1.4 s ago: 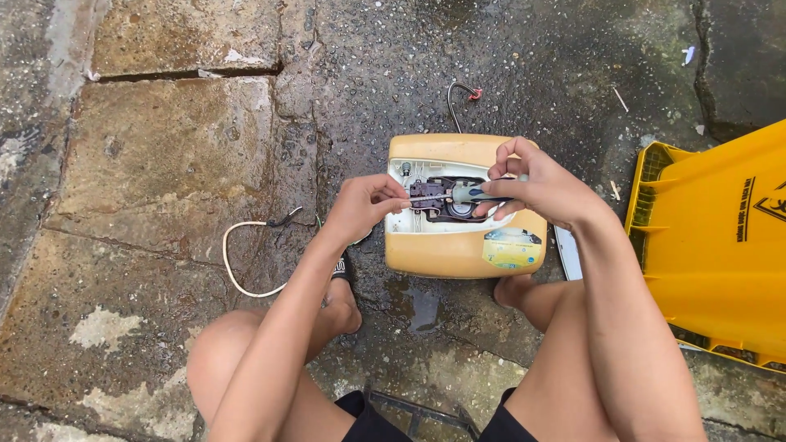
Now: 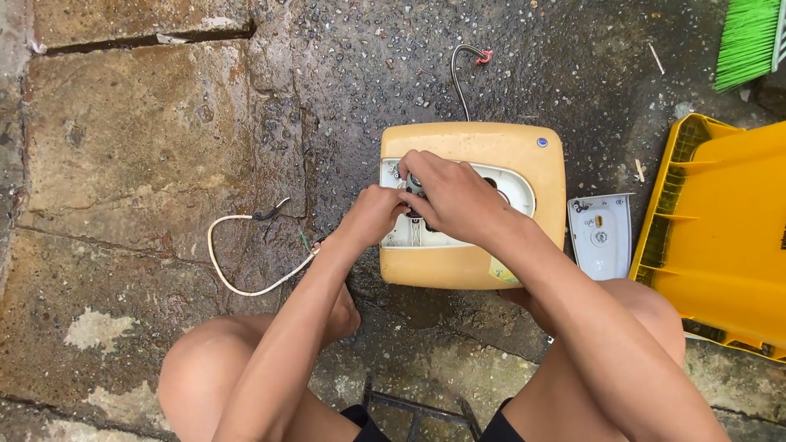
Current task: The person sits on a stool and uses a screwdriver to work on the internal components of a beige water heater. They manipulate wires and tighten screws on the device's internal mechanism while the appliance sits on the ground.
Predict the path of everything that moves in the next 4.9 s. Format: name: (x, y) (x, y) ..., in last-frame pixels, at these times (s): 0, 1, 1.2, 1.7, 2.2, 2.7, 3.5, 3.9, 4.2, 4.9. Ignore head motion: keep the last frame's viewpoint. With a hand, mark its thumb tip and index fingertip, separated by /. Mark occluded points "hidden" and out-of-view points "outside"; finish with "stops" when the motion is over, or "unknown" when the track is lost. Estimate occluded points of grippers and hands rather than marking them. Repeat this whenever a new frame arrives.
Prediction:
screwdriver with gray-green handle: (415, 185) (417, 194) (421, 192) (425, 198) (426, 197) (425, 198) hidden hidden hidden hidden
white power cord with loose wire ends: (249, 293) (253, 296) (256, 297) (260, 295) (263, 292) (265, 290) (271, 286) stops
left hand: (400, 208)/(405, 211) (373, 209)/(381, 190) (396, 220)/(401, 207) (404, 206)/(404, 213) (409, 205)/(407, 209) (411, 204)/(407, 207) (407, 201)/(406, 206) stops
right hand: (409, 196)/(411, 178) (409, 205)/(438, 187) (421, 203)/(443, 180) (436, 195)/(438, 181) (427, 205)/(453, 179) (425, 197)/(454, 183) (416, 198)/(432, 181) (430, 194)/(429, 182) (431, 205)/(424, 183) (423, 177)/(428, 170)

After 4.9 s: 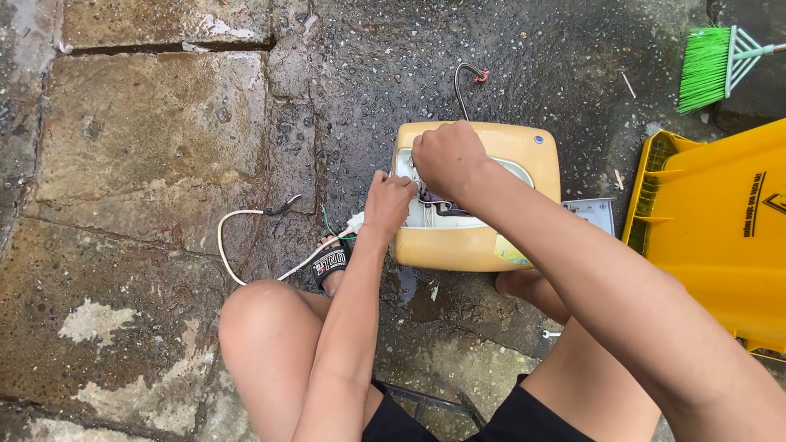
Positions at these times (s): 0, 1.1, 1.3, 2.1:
white power cord with loose wire ends: (275, 280) (238, 285) (237, 285) (241, 292)
right hand: (432, 159)/(436, 154) (424, 170)/(441, 158) (428, 173)/(446, 163) (432, 176)/(432, 165)

